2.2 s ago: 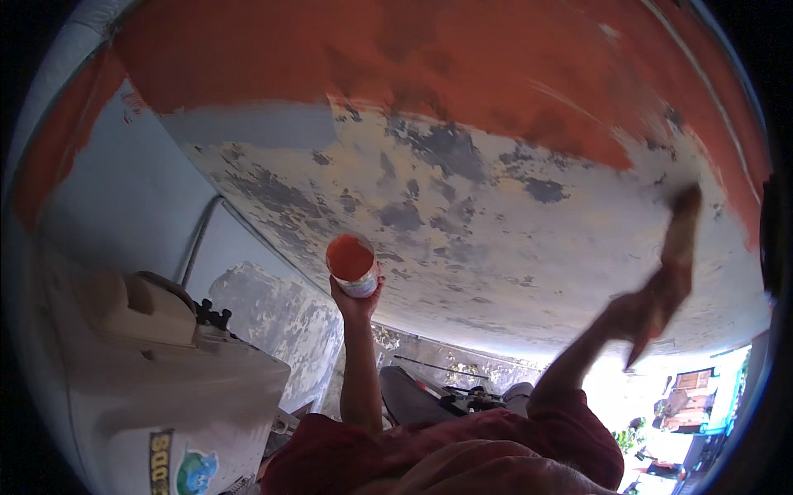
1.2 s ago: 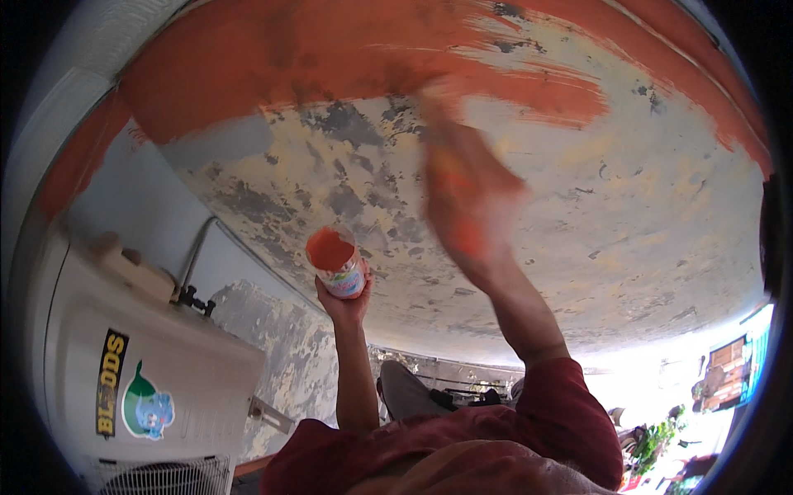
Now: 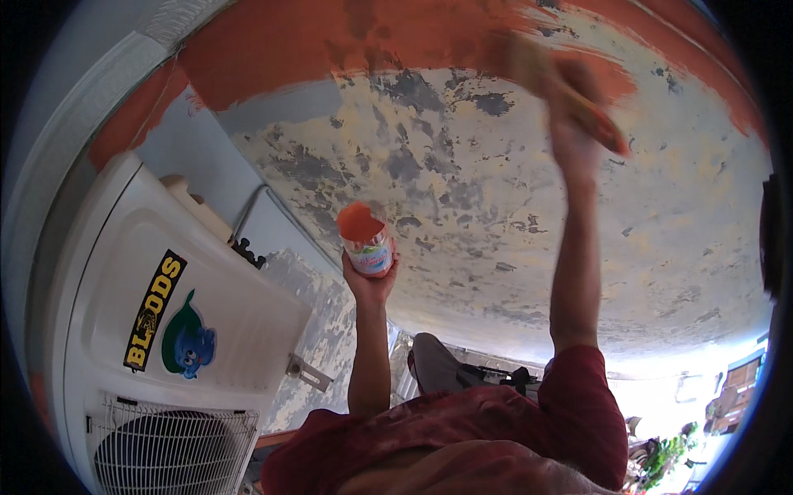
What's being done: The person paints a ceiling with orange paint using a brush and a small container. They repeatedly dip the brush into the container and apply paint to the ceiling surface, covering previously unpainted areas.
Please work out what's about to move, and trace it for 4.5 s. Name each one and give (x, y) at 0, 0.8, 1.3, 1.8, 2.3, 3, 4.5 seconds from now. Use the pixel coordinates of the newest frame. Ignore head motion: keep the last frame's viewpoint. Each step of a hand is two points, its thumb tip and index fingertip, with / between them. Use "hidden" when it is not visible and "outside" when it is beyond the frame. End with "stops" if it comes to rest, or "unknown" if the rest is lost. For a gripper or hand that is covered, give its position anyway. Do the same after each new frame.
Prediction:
small white container of orange paint: (365, 240) (371, 239) (388, 240) (440, 279) (489, 276) (492, 273) (495, 273)
wooden-handled paintbrush: (560, 89) (663, 133) (493, 149) (498, 238) (531, 247) (573, 250) (562, 277)
left hand: (345, 247)/(371, 230) (352, 247)/(377, 229) (361, 246)/(388, 229) (402, 274)/(433, 255) (450, 268)/(477, 252) (460, 270)/(486, 255) (459, 275)/(484, 258)
right hand: (549, 78)/(546, 71) (662, 111)/(659, 105) (489, 137)/(478, 131) (483, 246)/(472, 232) (513, 253)/(513, 242) (569, 250)/(560, 234) (553, 281)/(551, 266)

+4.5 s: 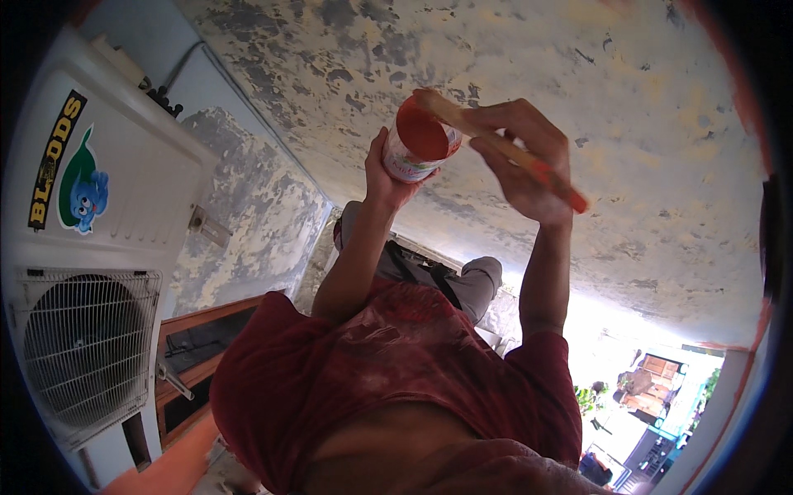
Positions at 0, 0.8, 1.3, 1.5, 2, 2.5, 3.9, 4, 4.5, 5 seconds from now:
small white container of orange paint: (421, 137) (332, 95) (282, 85) (279, 98) (283, 99) (282, 105) (285, 114) (278, 116) (260, 124) (267, 118)
wooden-handled paintbrush: (487, 136) (386, 56) outside outside outside outside outside outside outside outside
left hand: (379, 130)/(412, 120) (300, 99)/(327, 82) (256, 98)/(277, 78) (257, 111)/(274, 94) (261, 109)/(281, 91) (263, 112)/(284, 95) (265, 122)/(287, 105) (260, 125)/(280, 106) (244, 134)/(262, 114) (247, 126)/(266, 107)
right hand: (476, 139)/(474, 117) (405, 45)/(397, 37) outside outside outside outside outside outside outside outside

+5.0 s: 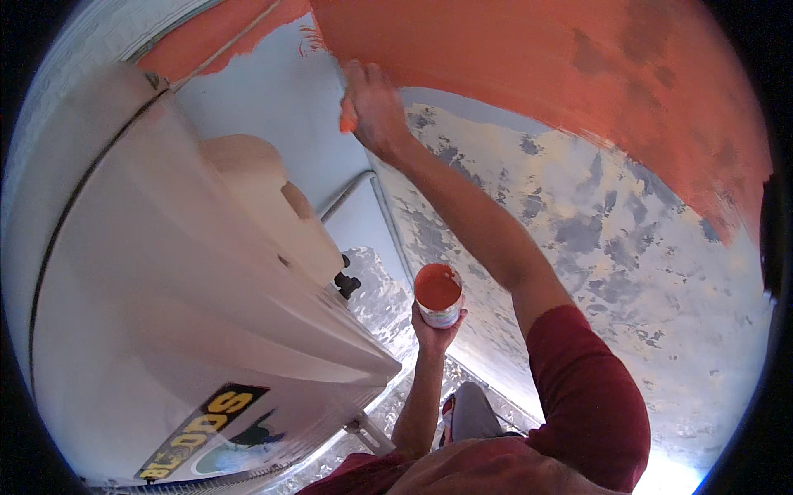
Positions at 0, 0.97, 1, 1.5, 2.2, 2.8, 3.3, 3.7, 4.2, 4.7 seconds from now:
small white container of orange paint: (439, 295) (435, 307) (434, 308) (436, 307) (434, 315) (448, 317) (468, 313) (491, 320) (508, 329) (491, 337)
wooden-handled paintbrush: (349, 97) (354, 102) (358, 108) (349, 87) (535, 165) (557, 195) hidden (667, 273) (732, 304) hidden
left hand: (414, 297)/(438, 280) (409, 309)/(434, 293) (410, 310)/(435, 294) (412, 309)/(437, 294) (411, 317)/(438, 301) (429, 318)/(458, 305) (452, 312)/(479, 300) (473, 319)/(501, 309) (489, 329)/(518, 319) (470, 338)/(500, 324)
right hand: (352, 94)/(354, 72) (361, 105)/(358, 75) (365, 105)/(363, 75) (349, 87)/(351, 60) (511, 151)/(520, 109) (554, 183)/(572, 140) unknown

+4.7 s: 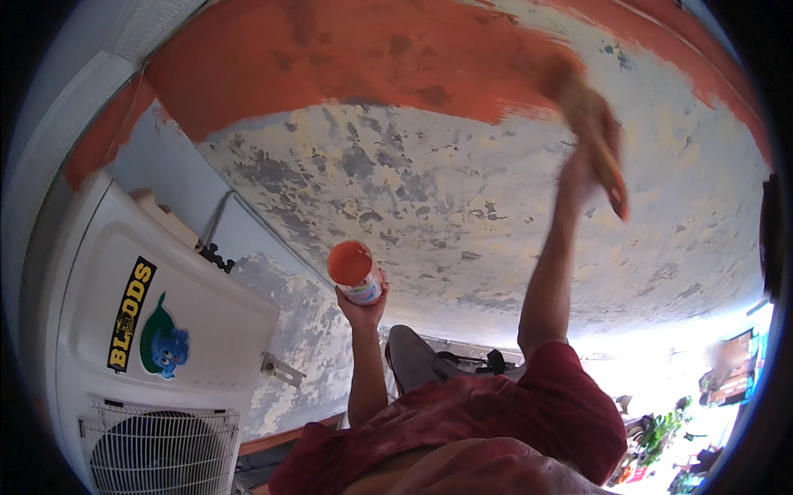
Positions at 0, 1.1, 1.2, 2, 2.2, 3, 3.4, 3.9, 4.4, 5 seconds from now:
small white container of orange paint: (354, 272) (348, 276) (346, 280) (341, 283) (345, 285) (384, 269) (417, 254) (423, 259) (404, 269) (501, 255)
wooden-handled paintbrush: (591, 134) (470, 141) (360, 154) (434, 98) (568, 149) (653, 199) (476, 162) (586, 181) (638, 181) (626, 210)
left hand: (337, 279)/(358, 260) (328, 283)/(345, 265) (326, 287)/(344, 268) (323, 291)/(336, 273) (326, 292)/(342, 275) (366, 271)/(390, 257) (399, 257)/(424, 245) (403, 262)/(431, 250) (385, 275)/(411, 259) (470, 251)/(496, 241)
right hand: (579, 120)/(590, 105) (454, 114)/(486, 105) (346, 135)/(363, 110) (404, 85)/(423, 59) (568, 126)/(572, 104) (651, 176)/(660, 163) (476, 157)/(473, 122) (578, 163)/(591, 146) (634, 171)/(642, 156) (618, 199)/(614, 187)

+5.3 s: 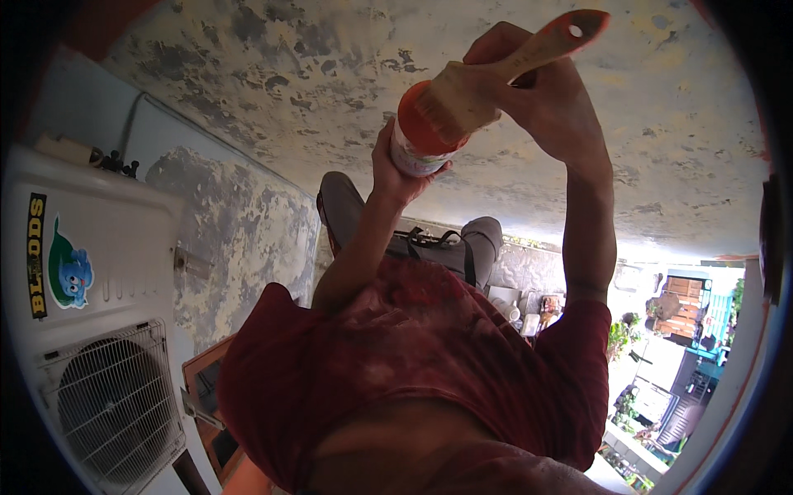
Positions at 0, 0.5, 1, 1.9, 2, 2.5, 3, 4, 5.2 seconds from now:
small white container of orange paint: (426, 129) (431, 133) (439, 136) (441, 134) (439, 132) (434, 136) (392, 80) (319, 86) (306, 89)
wooden-handled paintbrush: (498, 77) (482, 89) (496, 96) (521, 151) (545, 137) (531, 113) outside hidden hidden
left hand: (387, 120)/(425, 109) (389, 124)/(425, 115) (395, 126)/(434, 118) (402, 127)/(439, 119) (399, 126)/(436, 118) (395, 126)/(429, 118) (357, 81)/(394, 70) (292, 91)/(328, 76) (280, 98)/(313, 79)
right hand: (471, 77)/(474, 64) (453, 95)/(463, 80) (470, 101)/(475, 85) (493, 151)/(487, 135) (518, 135)/(521, 120) (535, 99)/(534, 94) outside unknown

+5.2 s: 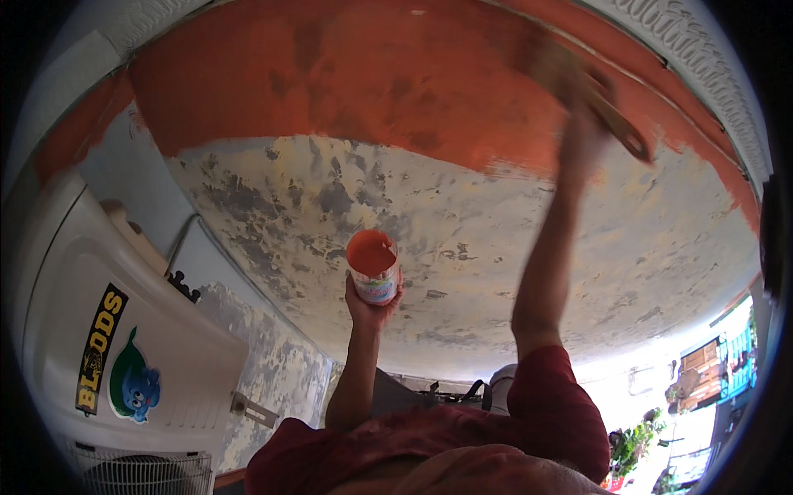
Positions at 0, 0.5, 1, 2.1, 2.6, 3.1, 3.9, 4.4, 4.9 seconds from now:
small white container of orange paint: (373, 266) (372, 268) (362, 271) (363, 277) (408, 275) (441, 285) (454, 285) (432, 293) (409, 299)
wooden-handled paintbrush: (582, 94) (371, 70) (541, 82) (321, 122) (720, 211) (645, 147) (699, 178) (544, 165) (674, 212)
left hand: (349, 270)/(379, 257) (351, 272)/(379, 258) (336, 275)/(363, 260) (343, 279)/(371, 267) (397, 277)/(420, 265) (432, 288)/(450, 277) (437, 285)/(463, 278) (413, 294)/(441, 284) (390, 299)/(416, 289)
right hand: (573, 79)/(581, 69) (362, 77)/(377, 34) (502, 68)/(533, 52) (329, 126)/(326, 73) (722, 199)/(722, 197) (630, 140)/(642, 118) (701, 173)/(701, 159) (546, 158)/(562, 122) (674, 194)/(685, 184)

